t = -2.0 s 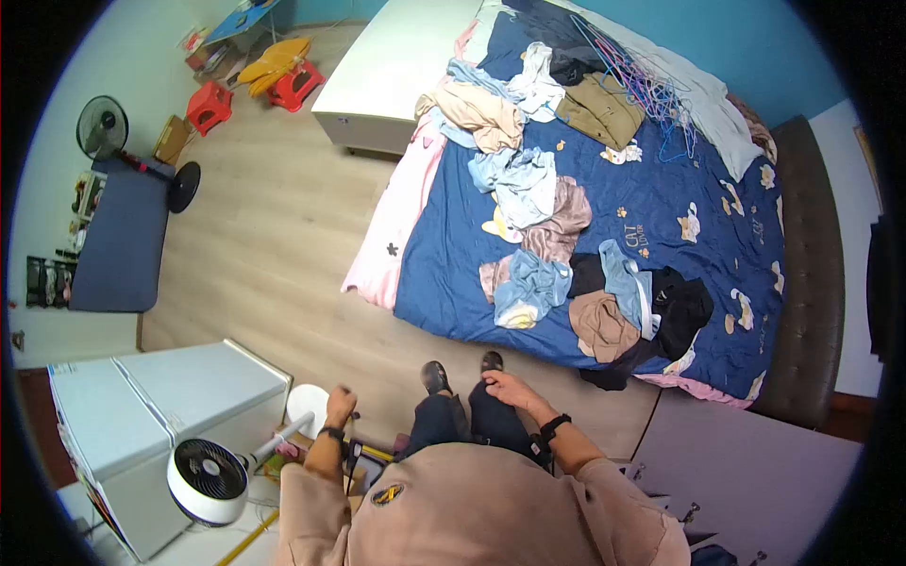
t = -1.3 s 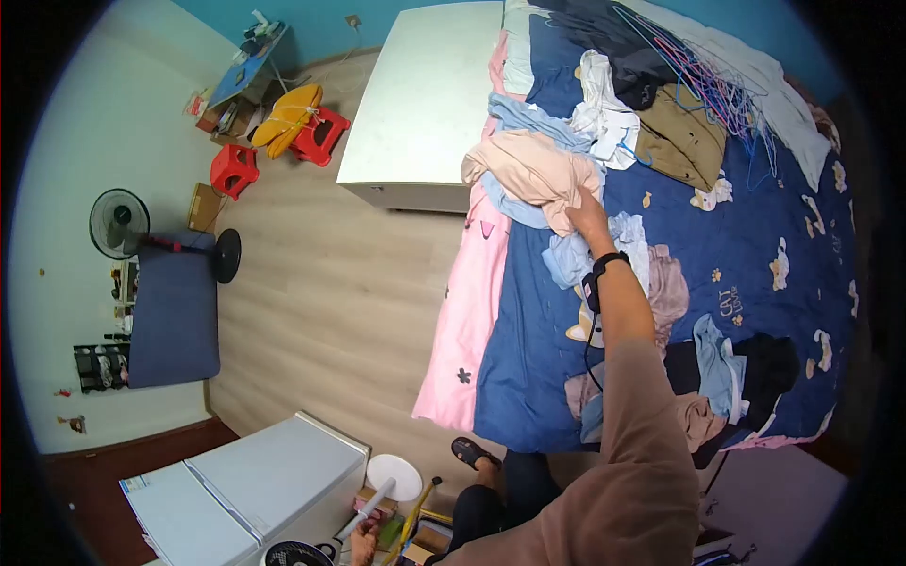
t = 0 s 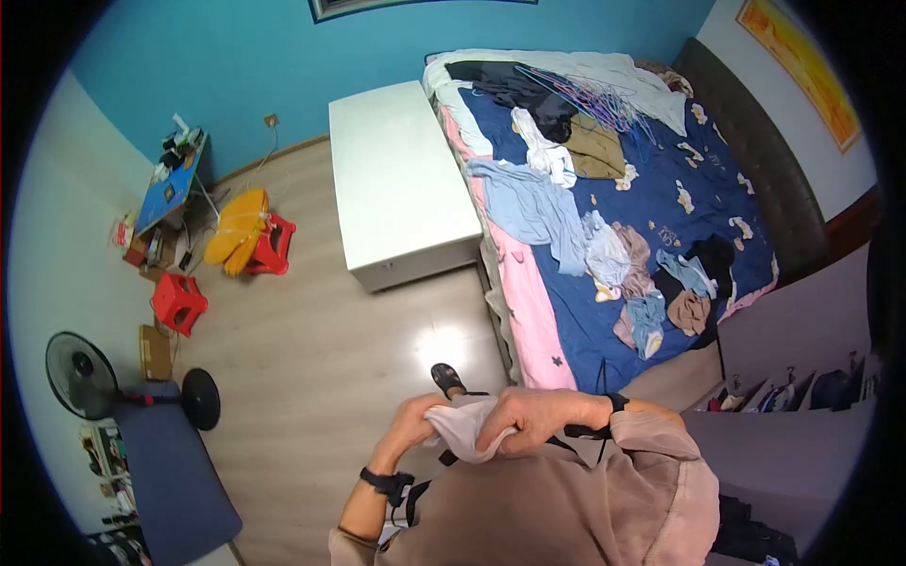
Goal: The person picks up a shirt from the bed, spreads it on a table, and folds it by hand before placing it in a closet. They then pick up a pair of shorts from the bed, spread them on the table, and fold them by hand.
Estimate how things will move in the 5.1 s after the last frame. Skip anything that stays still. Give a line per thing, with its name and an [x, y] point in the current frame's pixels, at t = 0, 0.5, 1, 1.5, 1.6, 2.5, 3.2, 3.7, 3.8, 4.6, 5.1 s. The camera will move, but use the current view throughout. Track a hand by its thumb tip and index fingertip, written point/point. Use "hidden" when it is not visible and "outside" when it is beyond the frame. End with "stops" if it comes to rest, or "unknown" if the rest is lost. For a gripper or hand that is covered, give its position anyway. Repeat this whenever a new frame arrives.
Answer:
pale pink polo shirt: [464, 427] [322, 311] [248, 279] [221, 202] [217, 162] [245, 29] [258, 75] [301, 26] [308, 17] [342, 64] [339, 84]
left hand: [445, 417]/[446, 407] [285, 414]/[287, 410] [204, 335]/[208, 339] [188, 198]/[188, 201] [183, 153]/[184, 159] [254, 30]/[256, 32] [235, 81]/[238, 85] [300, 35]/[301, 34] [307, 27]/[308, 27] [315, 59]/[317, 60] [327, 72]/[328, 72]
right hand: [505, 450]/[482, 451] [431, 350]/[416, 343] [304, 298]/[313, 300] [279, 222]/[288, 236] [277, 201]/[267, 195] [268, 52]/[274, 52] [259, 89]/[259, 95] [388, 27]/[386, 35] [395, 19]/[400, 23] [306, 125]/[313, 128] [373, 156]/[377, 159]

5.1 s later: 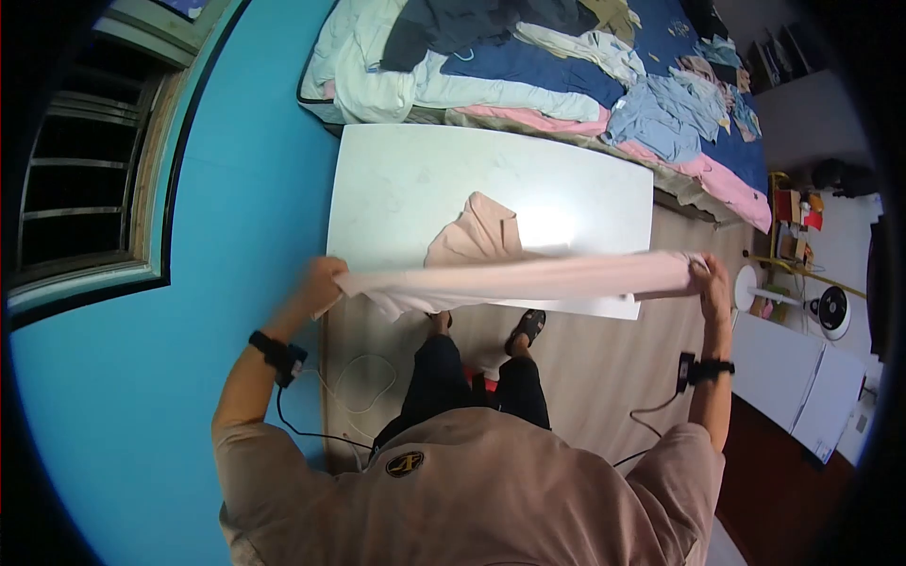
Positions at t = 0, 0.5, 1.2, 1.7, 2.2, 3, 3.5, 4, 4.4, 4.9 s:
pale pink polo shirt: [495, 269] [444, 82] [510, 186] [509, 218] [530, 217] [537, 204] [543, 219] [551, 218] [531, 218] [511, 215]
left hand: [346, 282]/[345, 278] [138, 144]/[140, 149] [360, 285]/[369, 265] [380, 307]/[391, 277] [482, 193]/[491, 173] [462, 144]/[453, 126] [460, 144]/[450, 127] [487, 278]/[497, 253] [469, 288]/[464, 262] [440, 219]/[434, 195]
right hand: [693, 265]/[691, 260] [780, 126]/[775, 110] [604, 276]/[603, 269] [602, 301]/[601, 289] [619, 294]/[620, 281] [613, 192]/[620, 171] [608, 305]/[601, 294] [609, 300]/[608, 291] [604, 323]/[605, 311] [598, 270]/[606, 250]

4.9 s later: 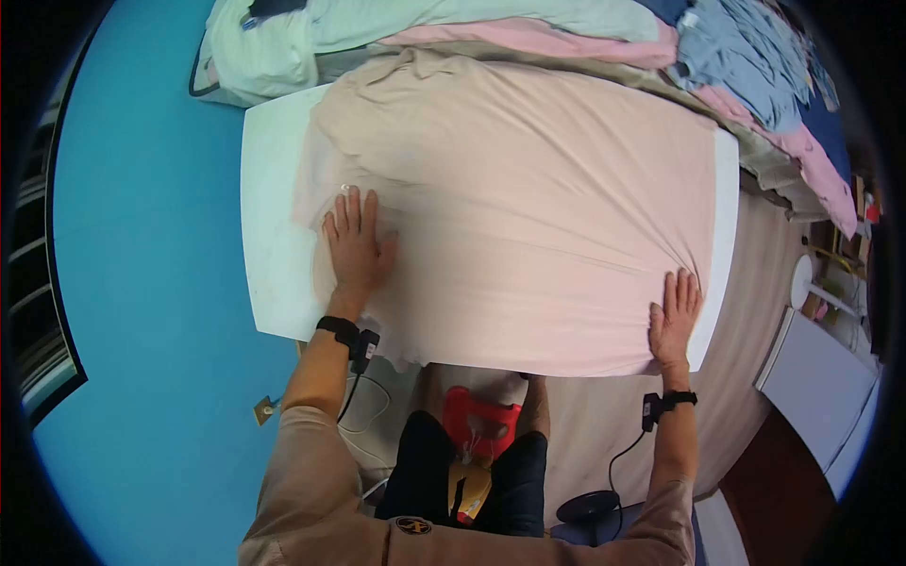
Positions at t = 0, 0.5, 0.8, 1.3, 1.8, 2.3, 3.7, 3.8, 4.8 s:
pale pink polo shirt: [510, 219] [498, 214] [514, 221] [536, 231] [535, 232] [522, 232] [528, 459] [507, 305] [512, 206]
left hand: [388, 234]/[370, 196] [376, 266]/[356, 225] [376, 271]/[357, 232] [460, 287]/[451, 245] [407, 343]/[395, 306] [370, 344]/[376, 334] [162, 297]/[177, 282] [265, 145]/[281, 140] [408, 158]/[422, 148]
right hand: [656, 304]/[670, 272] [657, 304]/[676, 276] [661, 308]/[677, 279] [602, 327]/[612, 291] [654, 379]/[672, 346] [648, 387]/[659, 353] [804, 355]/[799, 339] [769, 239]/[759, 236] [665, 171]/[671, 164]

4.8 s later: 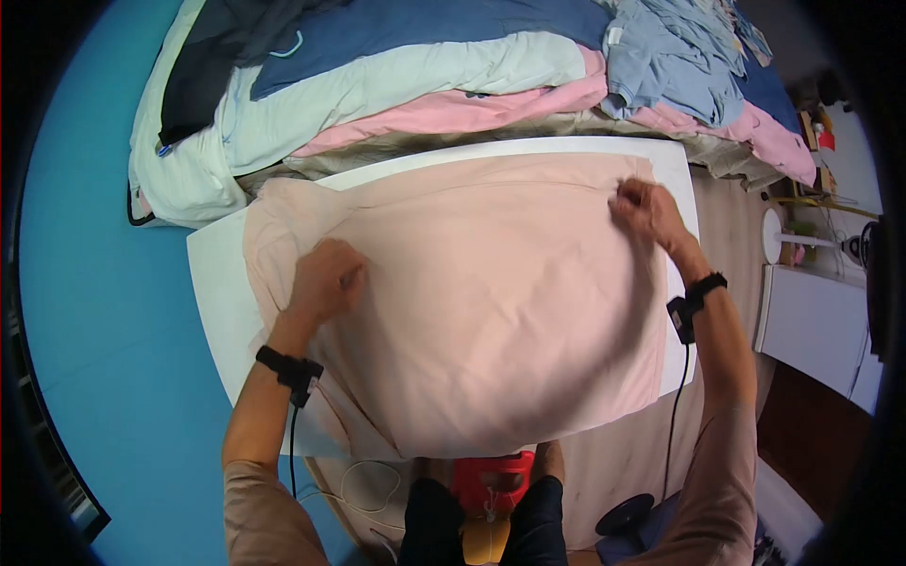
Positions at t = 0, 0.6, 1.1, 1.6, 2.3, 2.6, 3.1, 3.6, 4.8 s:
pale pink polo shirt: [467, 297] [485, 289] [492, 290] [494, 310] [455, 317] [455, 300] [468, 305] [472, 322] [469, 316]
left hand: [353, 274]/[363, 261] [390, 214]/[389, 170] [372, 311]/[361, 267] [395, 343]/[383, 300] [379, 457]/[341, 438] [389, 457]/[368, 440] [387, 473]/[392, 462] [356, 459]/[378, 443] [394, 448]/[392, 428]
right hand: [614, 208]/[619, 196] [610, 201]/[606, 168] [621, 296]/[627, 260] [604, 349]/[607, 310] [649, 402]/[661, 373] [650, 402]/[655, 375] [664, 403]/[659, 393] [660, 397]/[659, 390] [660, 392]/[661, 385]

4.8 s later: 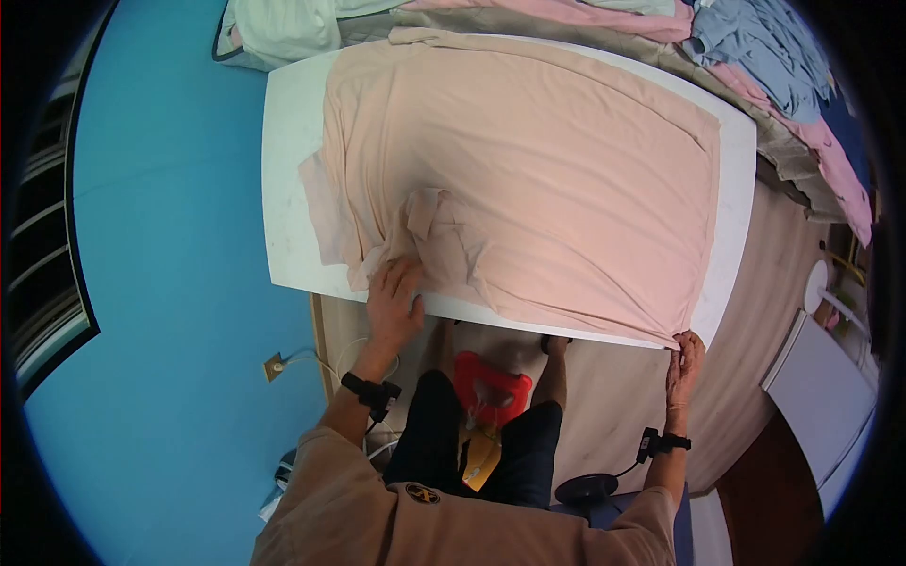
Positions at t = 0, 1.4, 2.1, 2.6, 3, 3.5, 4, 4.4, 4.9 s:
pale pink polo shirt: [524, 184] [514, 145] [555, 121] [539, 153] [530, 171] [523, 127] [522, 138] [528, 138] [545, 169]
left hand: [412, 289]/[418, 263] [366, 145]/[364, 119] [423, 43]/[428, 33] [385, 151]/[397, 123] [401, 72]/[424, 52] [356, 42]/[354, 38] [374, 106]/[373, 105] [402, 70]/[408, 56] [369, 160]/[375, 147]
right hand: [676, 345]/[679, 337] [710, 279]/[723, 264] [691, 107]/[690, 98] [716, 233]/[716, 216] [680, 212]/[680, 200] [719, 119]/[716, 125] [713, 121]/[708, 125] [714, 116]/[710, 120] [725, 251]/[727, 239]

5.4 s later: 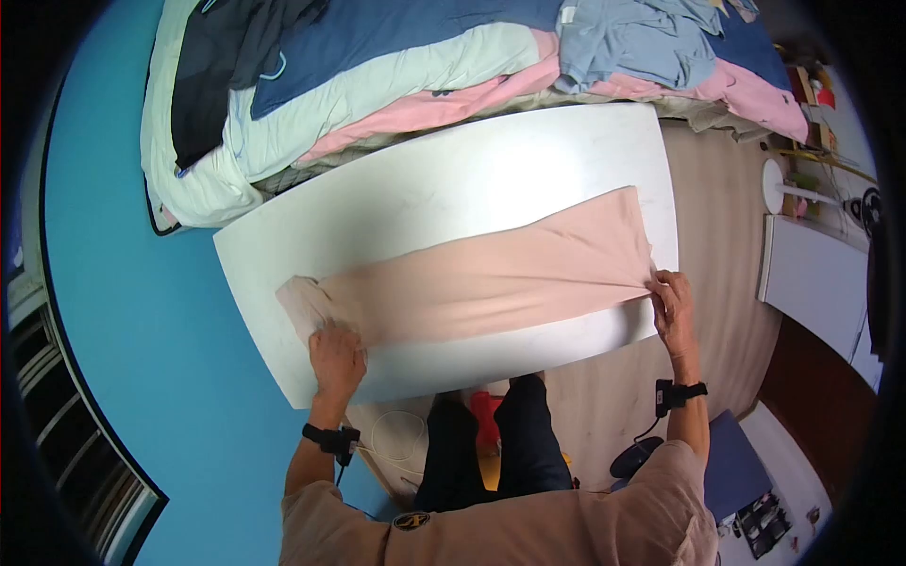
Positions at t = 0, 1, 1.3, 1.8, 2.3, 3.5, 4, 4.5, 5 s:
pale pink polo shirt: [478, 283] [497, 282] [496, 280] [423, 307] [334, 331] [378, 314] [418, 312] [363, 321] [355, 329]
left hand: [352, 347]/[356, 338] [440, 310]/[420, 278] [439, 312]/[419, 278] [511, 336]/[486, 295] [296, 346]/[297, 346] [362, 325]/[334, 293] [401, 343]/[379, 306] [355, 344]/[356, 324] [343, 354]/[351, 345]
right hand: [654, 295]/[652, 284] [627, 284]/[635, 253] [637, 271]/[662, 242] [545, 321]/[551, 294] [308, 397]/[301, 350] [452, 318]/[455, 308] [502, 312]/[506, 305] [337, 358]/[334, 345] [353, 357]/[355, 336]

